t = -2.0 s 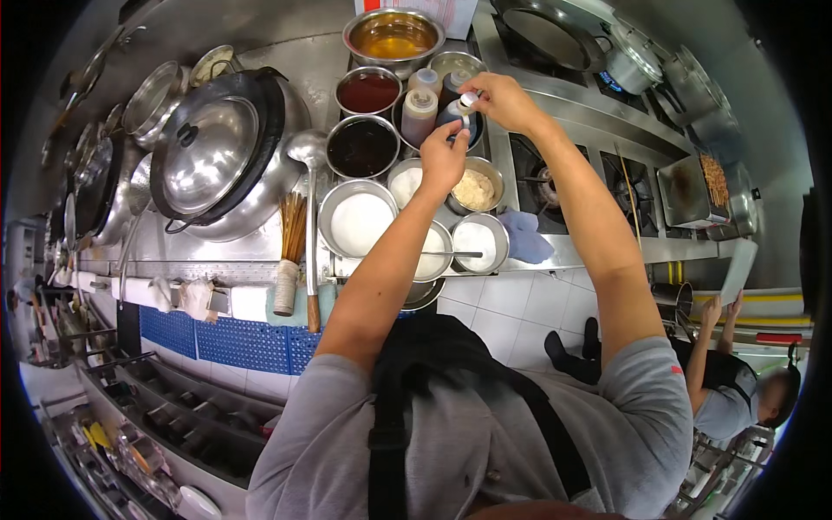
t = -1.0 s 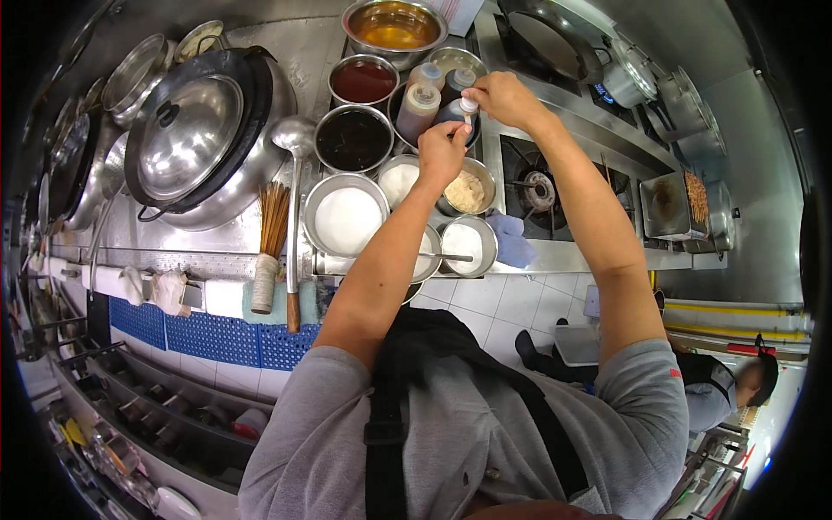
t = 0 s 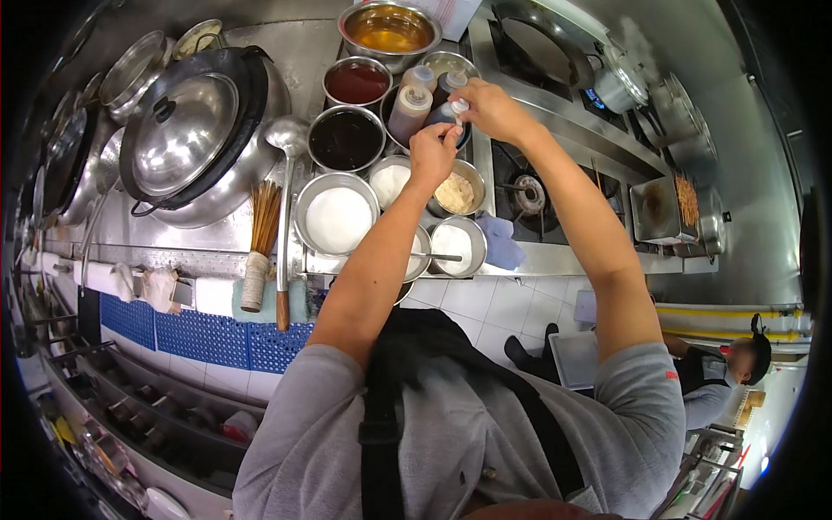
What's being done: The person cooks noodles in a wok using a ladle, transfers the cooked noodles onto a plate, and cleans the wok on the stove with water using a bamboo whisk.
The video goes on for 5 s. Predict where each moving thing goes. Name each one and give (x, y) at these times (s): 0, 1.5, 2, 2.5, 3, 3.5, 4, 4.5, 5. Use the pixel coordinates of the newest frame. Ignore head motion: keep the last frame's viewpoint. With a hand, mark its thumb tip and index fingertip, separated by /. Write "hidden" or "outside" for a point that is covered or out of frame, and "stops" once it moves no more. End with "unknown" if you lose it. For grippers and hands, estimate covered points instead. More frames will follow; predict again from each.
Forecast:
blue cloth: (499, 243) (444, 110) (505, 106) (463, 104) (473, 120) (438, 72) (437, 70) (477, 72) (487, 254)
left hand: (459, 131)/(455, 131) (455, 130)/(456, 133) (457, 131)/(452, 126) (448, 135)/(446, 135) (456, 132)/(450, 128) (450, 132)/(442, 129) (455, 134)/(448, 129) (463, 132)/(455, 129) (318, 255)/(312, 241)
right hand: (458, 115)/(458, 101) (454, 118)/(465, 95) (507, 101)/(502, 81) (473, 96)/(472, 90) (486, 117)/(476, 100) (447, 76)/(437, 62) (434, 70)/(442, 61) (483, 59)/(491, 45) (489, 265)/(496, 252)

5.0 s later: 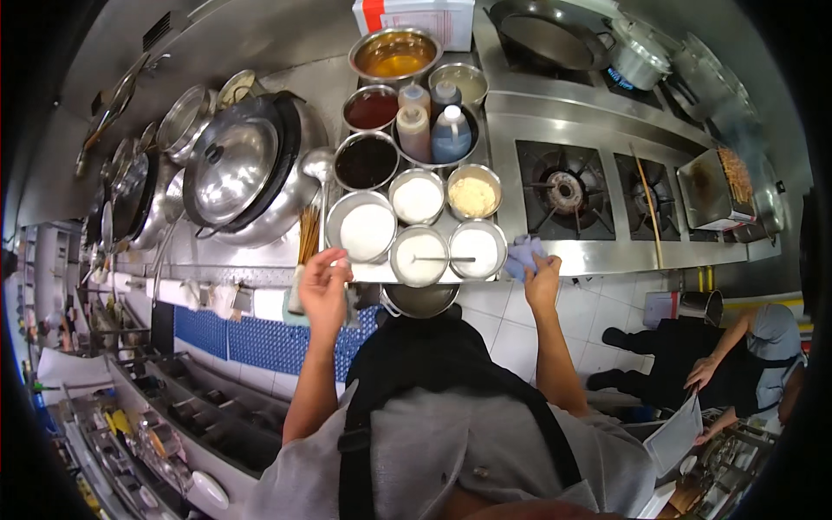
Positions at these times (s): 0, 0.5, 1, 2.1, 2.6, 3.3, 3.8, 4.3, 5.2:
steel wok lid with black knob: (234, 166) (234, 166) (234, 166) (246, 168) (171, 140) (138, 176) (130, 206) (136, 331) (253, 400)
long steel ladle with wooden handle: (322, 221) (322, 221) (322, 221) (332, 219) (276, 178) (260, 165) (241, 186) (279, 186) hidden
yellow noodles: hidden hidden hidden hidden (217, 180) (231, 175) (245, 177) stops
left hand: (340, 261)/(336, 250) (286, 302)/(275, 280) (261, 318)/(260, 315) (231, 148)/(221, 143) (134, 147)/(141, 159) (122, 209)/(132, 210) (117, 237)/(125, 231) (125, 356)/(131, 351) (255, 410)/(253, 416)
right hand: (527, 268)/(534, 254) (519, 251)/(522, 249) (347, 302)/(358, 285) (339, 299)/(351, 292) (282, 247)/(296, 219) (263, 215)/(273, 191) (270, 258)/(259, 227) (296, 247)/(295, 221) (288, 212)/(307, 192)

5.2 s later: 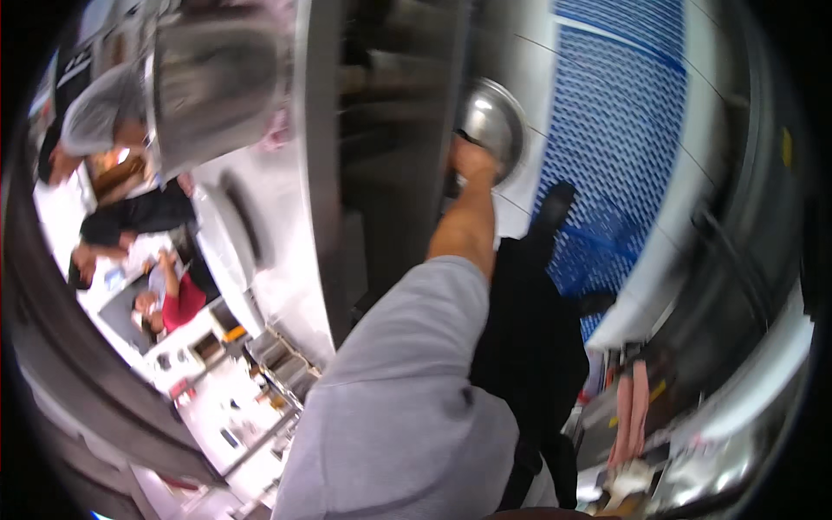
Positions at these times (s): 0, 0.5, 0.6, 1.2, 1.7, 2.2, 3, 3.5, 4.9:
steel wok lid with black knob: (490, 130) (476, 127) (466, 139) (466, 139) hidden hidden hidden hidden hidden
long steel ladle with wooden handle: hidden hidden hidden (681, 511) outside outside outside outside outside
black wok: (712, 493) (712, 493) (712, 493) (712, 493) (714, 497) outside (703, 510) (699, 514) outside
yellow noodles: (717, 479) (717, 479) (717, 479) (717, 479) outside hidden (696, 516) (698, 513) hidden
left hand: (468, 137)/(453, 127) (463, 151)/(442, 141) (482, 166)/(459, 151) outside outside/(670, 512) outside outside/(666, 518) (661, 516)/(669, 510) outside
right hand: (640, 506)/(632, 517) (655, 487)/(655, 494) (648, 497)/(648, 501) (640, 514)/(656, 512) outside outside outside outside outside

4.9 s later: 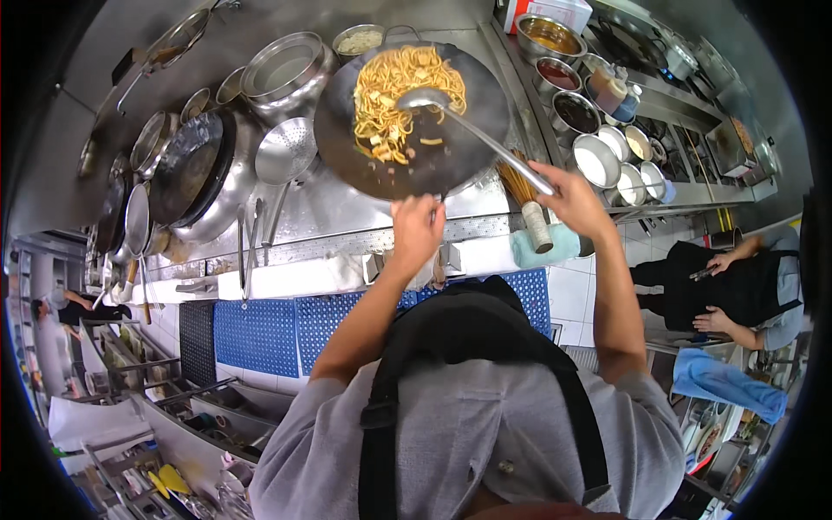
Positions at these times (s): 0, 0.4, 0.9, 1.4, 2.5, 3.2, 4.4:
long steel ladle with wooden handle: (482, 136) (474, 133) (416, 130) (467, 177) (502, 159) (499, 117) (466, 163)
yellow noodles: (403, 97) (405, 112) (414, 112) (424, 119) (400, 127) (407, 110) (420, 114)
left hand: (443, 208)/(438, 210) (434, 168)/(427, 170) (450, 223)/(449, 211) (421, 163)/(416, 166) (441, 173)/(435, 175) (438, 168)/(431, 169) (445, 169)/(440, 173)
right hand: (544, 207)/(532, 172) (492, 198)/(498, 167) (460, 172)/(453, 144) (531, 233)/(514, 200) (573, 209)/(550, 174) (517, 173)/(518, 140) (530, 211)/(511, 176)

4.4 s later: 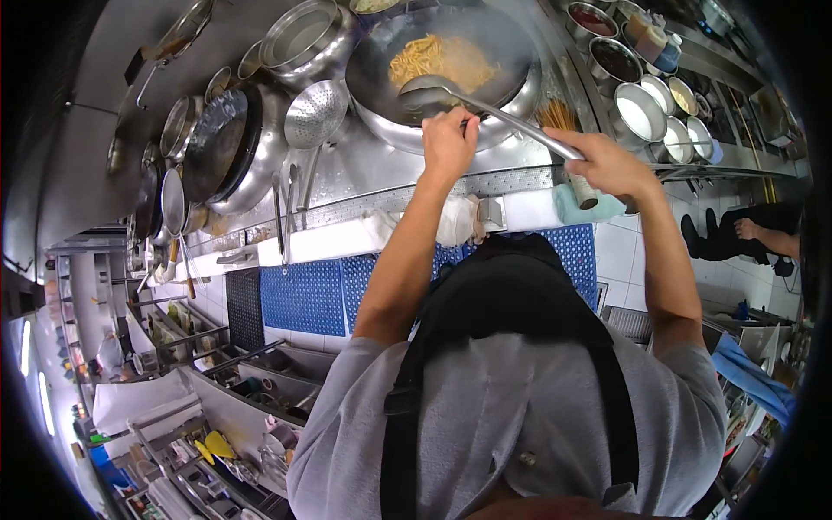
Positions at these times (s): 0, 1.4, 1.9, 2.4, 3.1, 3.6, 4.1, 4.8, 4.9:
long steel ladle with wooden handle: (498, 114) (518, 107) (512, 109) (551, 100) (505, 71) (491, 93) (497, 128) (500, 110) (497, 98)
black wok: (439, 68) (429, 64) (433, 72) (435, 64) (438, 61) (437, 62) (434, 65) (442, 71) (442, 86)
yellow noodles: (439, 65) (421, 74) (433, 77) (424, 73) (431, 68) (444, 73) (442, 75) (443, 68) (441, 56)
left hand: (478, 122)/(473, 126) (473, 123)/(464, 127) (483, 126)/(475, 130) (473, 120)/(465, 122) (471, 118)/(463, 121) (469, 119)/(462, 119) (465, 119)/(457, 121) (482, 139)/(474, 141) (488, 169)/(482, 173)
right hand: (570, 164)/(547, 127) (594, 157)/(572, 127) (589, 158)/(564, 122) (632, 147)/(606, 112) (504, 106)/(508, 81) (563, 144)/(540, 113) (564, 192)/(550, 152) (569, 166)/(550, 128) (564, 162)/(548, 124)

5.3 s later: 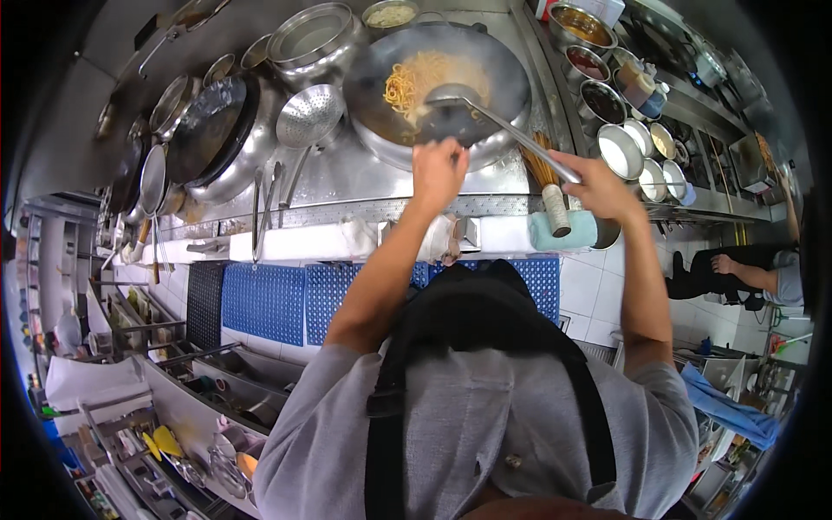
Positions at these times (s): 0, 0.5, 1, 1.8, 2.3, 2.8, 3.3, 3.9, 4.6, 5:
long steel ladle with wooden handle: (511, 130) (496, 115) (483, 149) (531, 133) (499, 119) (525, 113) (495, 72) (492, 131) (499, 142) (526, 127)
yellow noodles: (433, 86) (434, 69) (430, 86) (436, 82) (434, 72) (429, 70) (431, 86) (445, 86) (439, 95) (431, 72)
left hand: (467, 158)/(460, 161) (468, 168)/(461, 172) (450, 142)/(446, 138) (468, 154)/(464, 152) (472, 171)/(467, 168) (468, 175)/(464, 174) (460, 141)/(453, 140) (445, 153)/(443, 149) (466, 149)/(460, 150) (468, 171)/(466, 166)
right hand: (575, 191)/(557, 156) (549, 174)/(538, 142) (522, 221)/(523, 194) (604, 189)/(585, 156) (558, 175)/(545, 143) (594, 174)/(580, 143) (518, 119)/(520, 101) (558, 195)/(546, 162) (575, 196)/(556, 165) (603, 189)/(587, 157)

